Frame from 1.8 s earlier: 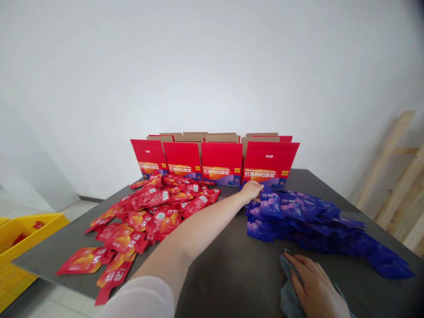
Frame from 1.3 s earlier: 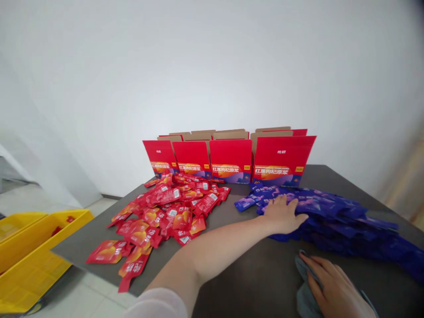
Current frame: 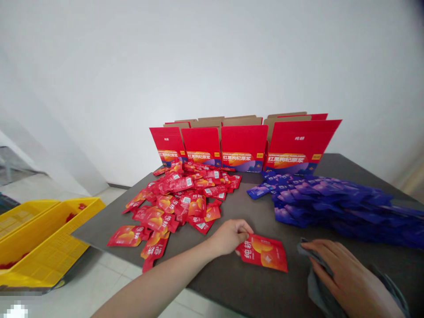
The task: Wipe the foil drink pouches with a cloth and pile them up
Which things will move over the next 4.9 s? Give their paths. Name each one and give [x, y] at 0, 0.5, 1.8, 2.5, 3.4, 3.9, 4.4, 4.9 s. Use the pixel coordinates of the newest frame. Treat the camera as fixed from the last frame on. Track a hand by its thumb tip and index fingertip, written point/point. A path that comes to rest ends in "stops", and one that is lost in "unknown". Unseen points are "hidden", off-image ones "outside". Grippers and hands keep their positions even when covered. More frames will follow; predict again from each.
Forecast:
grey cloth: [319, 284] [299, 284] [285, 275] [275, 286] [319, 279] [302, 279] [282, 279] [309, 279]
red foil pouch: [264, 252] [268, 254] [258, 244] [275, 246] [277, 247] [272, 248] [265, 246] [275, 250]
left hand: [249, 238]/[253, 237] [251, 239]/[258, 227] [241, 237]/[254, 222] [257, 240]/[262, 230] [260, 230]/[267, 230] [254, 237]/[253, 229] [252, 251]/[247, 234] [254, 254]/[247, 235]
right hand: [310, 262]/[303, 245] [285, 253]/[278, 244] [282, 242]/[272, 236] [260, 258]/[251, 254] [307, 243]/[303, 240] [290, 247]/[284, 239] [273, 250]/[264, 240] [303, 256]/[297, 245]

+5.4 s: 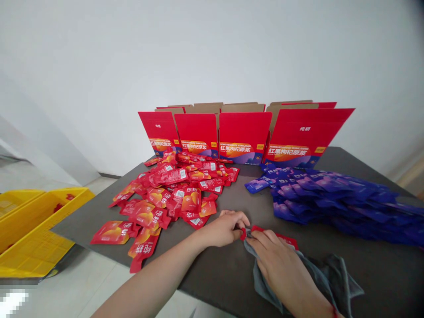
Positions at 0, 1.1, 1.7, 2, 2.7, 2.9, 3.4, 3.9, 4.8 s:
grey cloth: [268, 283] [290, 276] [304, 275] [298, 267] [296, 268] [297, 270] [298, 274] [312, 282] [302, 284]
red foil pouch: [272, 240] [269, 244] [274, 233] [250, 211] [251, 201] stops
red foil pouch: hidden hidden hidden hidden hidden [220, 177] [231, 190] [272, 241] [273, 245]
left hand: [242, 234]/[249, 228] [244, 231]/[253, 231] [253, 221]/[256, 221] [239, 193]/[240, 195] [233, 182]/[232, 177] [225, 183]/[224, 181] [237, 181]/[243, 171] [249, 237]/[252, 234] [249, 238]/[251, 238]
right hand: [262, 253]/[246, 241] [289, 251]/[278, 238] [303, 251]/[294, 240] [300, 251]/[292, 239] [300, 251]/[290, 239] [300, 252]/[290, 239] [300, 252]/[290, 239] [312, 253]/[301, 243] [306, 270]/[286, 254]

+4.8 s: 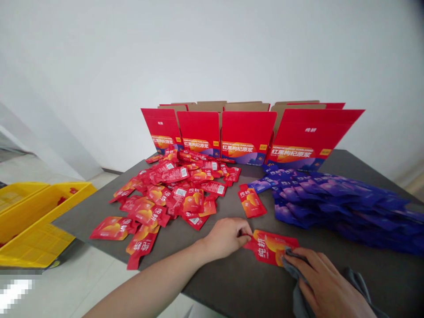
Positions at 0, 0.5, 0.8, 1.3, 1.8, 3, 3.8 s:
grey cloth: [301, 290] [276, 278] [292, 279] [275, 289] [278, 290] [304, 285] [300, 273]
red foil pouch: [273, 248] [261, 246] [268, 247] [269, 246] [270, 247] [273, 247] [249, 213]
left hand: [248, 240]/[250, 240] [245, 238]/[252, 238] [246, 235]/[253, 238] [247, 234]/[251, 231] [246, 234]/[251, 232] [245, 232]/[248, 229] [238, 195]/[241, 185]
right hand: [307, 276]/[286, 258] [268, 244]/[255, 234] [288, 245]/[278, 235] [279, 256]/[263, 240] [281, 260]/[263, 245] [312, 262]/[296, 245] [312, 260]/[296, 246]

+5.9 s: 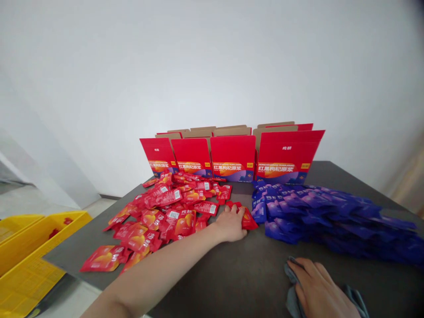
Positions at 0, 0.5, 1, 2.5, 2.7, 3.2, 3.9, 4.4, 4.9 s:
grey cloth: [293, 293] [294, 291] [296, 299] [308, 317] [288, 313] outside [289, 311] outside [315, 316]
red foil pouch: [225, 193] [223, 191] [226, 195] [268, 280] [262, 276] [266, 275] [262, 274] [263, 271] [270, 273]
left hand: [248, 233]/[246, 208] [231, 210]/[234, 197] [221, 199]/[221, 199] [242, 258]/[248, 257] [244, 258]/[248, 258] [244, 258]/[248, 260] [242, 257]/[248, 259] [243, 248]/[248, 250] [242, 244]/[247, 244]
right hand: [304, 278]/[289, 263] [305, 278]/[289, 265] [301, 279]/[289, 263] [299, 285]/[291, 269] [284, 282]/[272, 265] [301, 305]/[273, 294] [287, 276]/[270, 262] [294, 290]/[270, 272] [316, 295]/[296, 280]

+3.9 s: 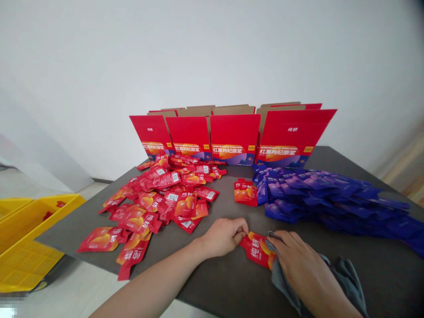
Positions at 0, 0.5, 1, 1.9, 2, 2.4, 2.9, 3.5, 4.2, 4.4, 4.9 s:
grey cloth: [284, 280] [284, 287] [307, 283] [299, 277] [298, 277] [297, 276] [297, 280] [300, 283] [301, 282] [284, 290] [310, 277]
red foil pouch: [262, 251] [262, 247] [269, 249] [249, 191] stops
red foil pouch: [207, 193] [207, 193] [207, 193] hidden hidden hidden [211, 193] [275, 253] [272, 254] [283, 247] [280, 246]
left hand: [242, 236]/[247, 237] [242, 228]/[247, 229] [242, 224]/[246, 224] [244, 178]/[241, 172] [245, 180]/[243, 175] [238, 181]/[240, 179] [210, 200]/[212, 196] [276, 253]/[270, 246] [246, 260]/[244, 244] [257, 257]/[257, 240] [255, 243]/[258, 240]
right hand: [284, 251]/[268, 239] [290, 263]/[268, 248] [309, 266]/[291, 254] [307, 263]/[288, 248] [305, 263]/[288, 248] [304, 264]/[287, 249] [300, 264]/[286, 248] [301, 263]/[286, 248] [296, 256]/[285, 240] [281, 262]/[265, 245] [308, 254]/[298, 240]

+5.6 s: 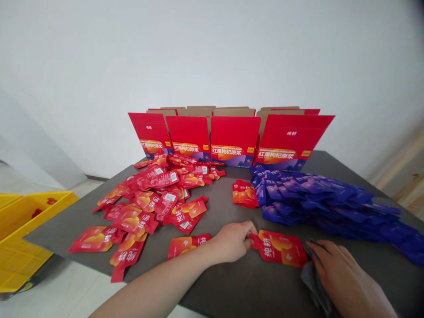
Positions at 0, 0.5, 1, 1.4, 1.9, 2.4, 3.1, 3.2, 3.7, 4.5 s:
grey cloth: [314, 283] [298, 290] [318, 286] [321, 280] [289, 287] [286, 279] [300, 287] [272, 297] [290, 293] [319, 284]
red foil pouch: [282, 249] [276, 246] [285, 253] [283, 249] [276, 249] [270, 247] [277, 249] [282, 247] [290, 245] [290, 245]
left hand: [252, 244]/[256, 241] [249, 241]/[256, 238] [250, 235]/[251, 239] [255, 248]/[250, 249] [254, 251]/[248, 251] [253, 249]/[249, 250] [253, 247]/[250, 247] [252, 246]/[250, 246] [256, 251]/[259, 247] [264, 247]/[266, 245]
right hand: [314, 258]/[304, 245] [297, 269]/[280, 254] [313, 258]/[308, 242] [308, 250]/[300, 237] [288, 261]/[281, 256] [285, 248]/[278, 239] [297, 260]/[290, 246] [274, 264]/[260, 252] [285, 274]/[272, 259] [322, 267]/[311, 253]

